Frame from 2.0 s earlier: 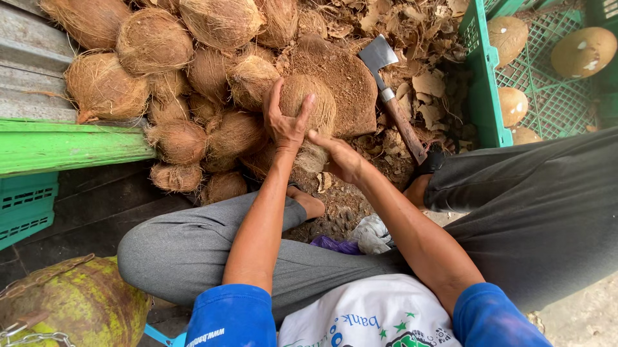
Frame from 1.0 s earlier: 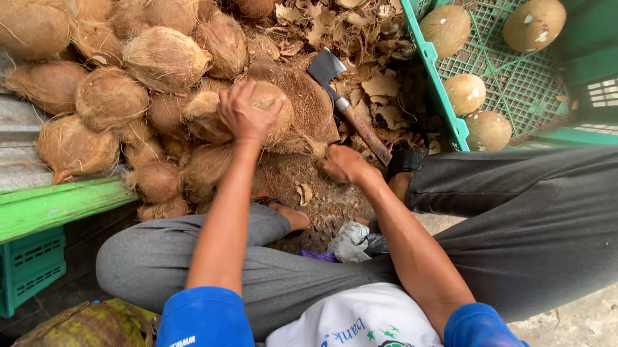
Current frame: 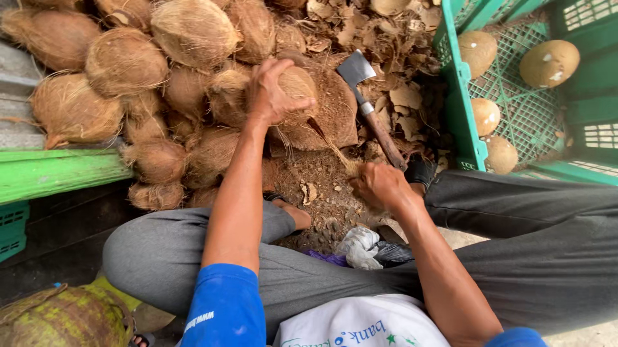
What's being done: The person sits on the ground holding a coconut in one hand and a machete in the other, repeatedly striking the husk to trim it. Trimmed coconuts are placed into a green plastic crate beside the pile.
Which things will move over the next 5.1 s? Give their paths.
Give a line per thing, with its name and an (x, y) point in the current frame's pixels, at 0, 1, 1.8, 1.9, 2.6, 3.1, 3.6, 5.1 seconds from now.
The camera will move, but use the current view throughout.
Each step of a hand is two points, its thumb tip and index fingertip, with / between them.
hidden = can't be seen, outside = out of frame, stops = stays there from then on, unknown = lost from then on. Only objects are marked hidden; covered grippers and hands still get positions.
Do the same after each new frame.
brown hairy coconut: (290, 94) (305, 98) (326, 109) (328, 100) (285, 105) (296, 106) stops
wooden-handled machete: (368, 110) (368, 110) (364, 96) (371, 89) (365, 102) (354, 135) (352, 141) (346, 131)
left hand: (310, 104)/(292, 66) (327, 102)/(305, 76) (285, 102)/(268, 99) (291, 88)/(279, 90) (307, 105)/(269, 72) (302, 85)/(284, 87) (290, 88)/(277, 88) (296, 90)/(280, 90)
right hand: (360, 180)/(367, 182) outside (362, 121)/(370, 99) (367, 115)/(373, 94) (356, 136)/(356, 121) (344, 153)/(351, 153) (341, 151)/(353, 165) (339, 148)/(350, 158)

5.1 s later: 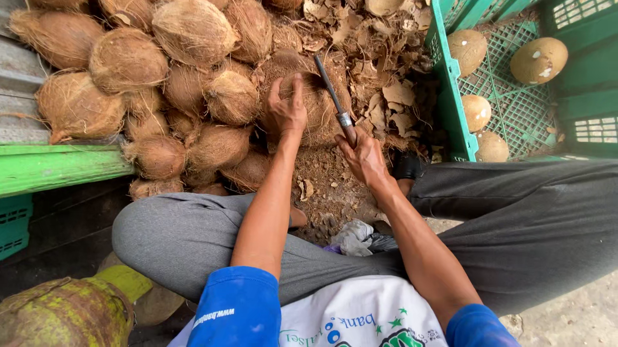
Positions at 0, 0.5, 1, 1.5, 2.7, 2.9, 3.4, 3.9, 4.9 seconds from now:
wooden-handled machete: (345, 120) (353, 114) (354, 118) (353, 117) (355, 110) (354, 114) (346, 122) (350, 111) (343, 114)
left hand: (295, 80)/(279, 81) (289, 75)/(285, 83) (291, 75)/(285, 82) (292, 74)/(277, 76) (294, 79)/(279, 76) (301, 77)/(284, 70) (285, 78)/(279, 77) (283, 65)/(280, 74) (282, 59)/(276, 83)
right hand: (338, 137)/(348, 147) (341, 135)/(349, 143) (341, 134)/(352, 144) (341, 134)/(348, 145) (343, 128)/(352, 142) (347, 133)/(349, 140) (337, 137)/(344, 150) (341, 130)/(352, 145) (327, 130)/(333, 140)

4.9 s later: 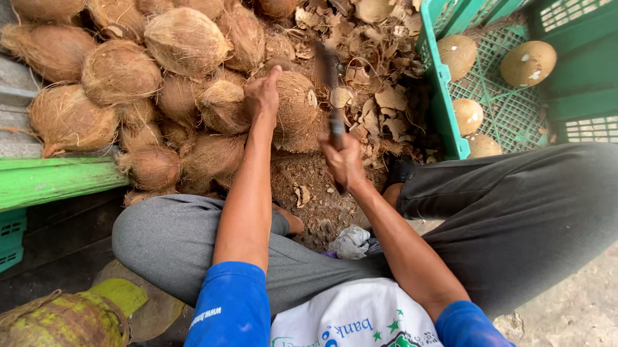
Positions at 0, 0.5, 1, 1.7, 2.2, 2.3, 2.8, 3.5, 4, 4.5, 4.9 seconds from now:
left hand: (275, 70)/(269, 93) (279, 68)/(283, 88) (279, 70)/(282, 86) (278, 82)/(269, 84) (281, 72)/(277, 82) (277, 74)/(283, 83) (273, 80)/(278, 89) (278, 75)/(281, 87) (279, 78)/(281, 89) (284, 81)/(283, 89) (290, 83)/(277, 87)
right hand: (320, 138)/(327, 148) (326, 139)/(327, 145) (326, 131)/(331, 137) (327, 140)/(337, 143) (327, 140)/(340, 153) (336, 139)/(340, 146) (327, 134)/(334, 149) (325, 138)/(329, 141) (333, 146)/(347, 151) (332, 140)/(342, 151) (333, 150)/(336, 156)

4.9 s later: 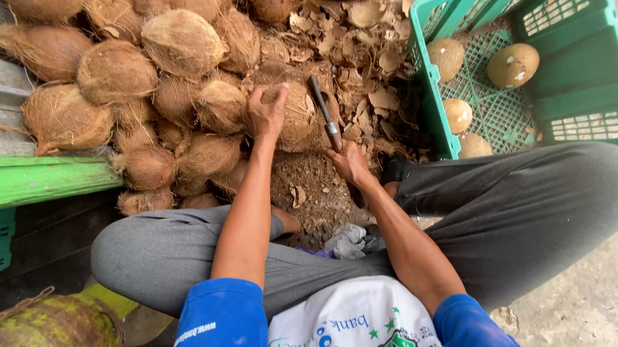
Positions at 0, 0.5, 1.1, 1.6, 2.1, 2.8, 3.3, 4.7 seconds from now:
wooden-handled machete: (332, 129) (328, 133) (340, 121) (434, 98) (441, 128) (333, 126) (335, 122) (342, 113)
left hand: (284, 86)/(271, 91) (274, 91)/(265, 88) (277, 85)/(278, 102) (272, 90)/(268, 97) (269, 90)/(270, 102) (270, 83)/(269, 91) (274, 78)/(275, 91) (280, 77)/(275, 83)
right hand: (327, 151)/(330, 158) (318, 153)/(321, 156) (325, 140)/(327, 147) (416, 98)/(409, 108) (449, 109)/(445, 118) (323, 139)/(331, 152) (323, 138)/(331, 149) (331, 133)/(336, 143)

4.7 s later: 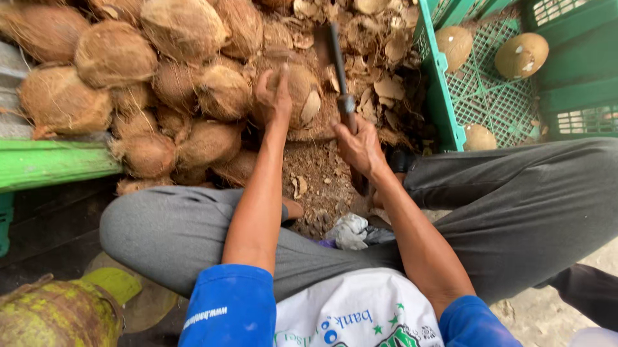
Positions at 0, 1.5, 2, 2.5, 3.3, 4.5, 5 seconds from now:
wooden-handled machete: (346, 104) (345, 108) (332, 125) (329, 124) (325, 122) (333, 119) (333, 119)
left hand: (283, 65)/(278, 72) (281, 71)/(273, 76) (278, 69)/(253, 73) (276, 74)/(272, 81) (275, 70)/(270, 75) (278, 87)/(263, 68) (276, 68)/(267, 75)
right hand: (334, 125)/(339, 135) (335, 124)/(343, 137) (328, 142)/(328, 143) (318, 132)/(331, 148) (317, 136)/(323, 150) (325, 140)/(327, 149) (326, 134)/(332, 145)

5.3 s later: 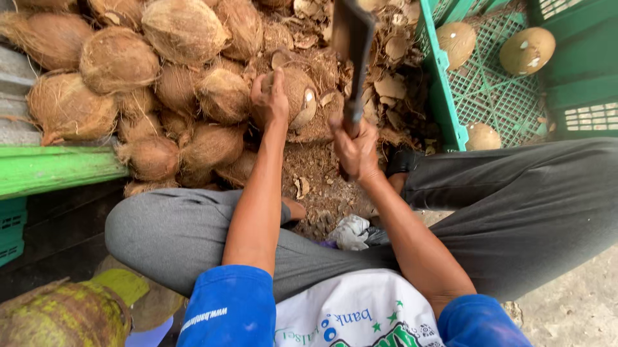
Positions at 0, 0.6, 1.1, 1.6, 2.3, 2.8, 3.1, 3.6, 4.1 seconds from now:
wooden-handled machete: (353, 108) (339, 110) (330, 124) (343, 110) (329, 116) (329, 112) (332, 119) (328, 118) (340, 105)
left hand: (276, 68)/(277, 77) (279, 72)/(271, 79) (271, 74)/(258, 79) (278, 66)/(274, 77) (276, 71)/(272, 81) (280, 68)/(274, 79) (289, 73)/(272, 83) (267, 87)/(252, 75) (277, 73)/(266, 83)
right hand: (331, 123)/(335, 135) (331, 126)/(334, 130) (323, 145)/(328, 154) (332, 130)/(344, 143) (319, 133)/(325, 141) (322, 131)/(324, 140) (326, 141)/(328, 150) (317, 141)/(327, 150) (328, 123)/(337, 139)

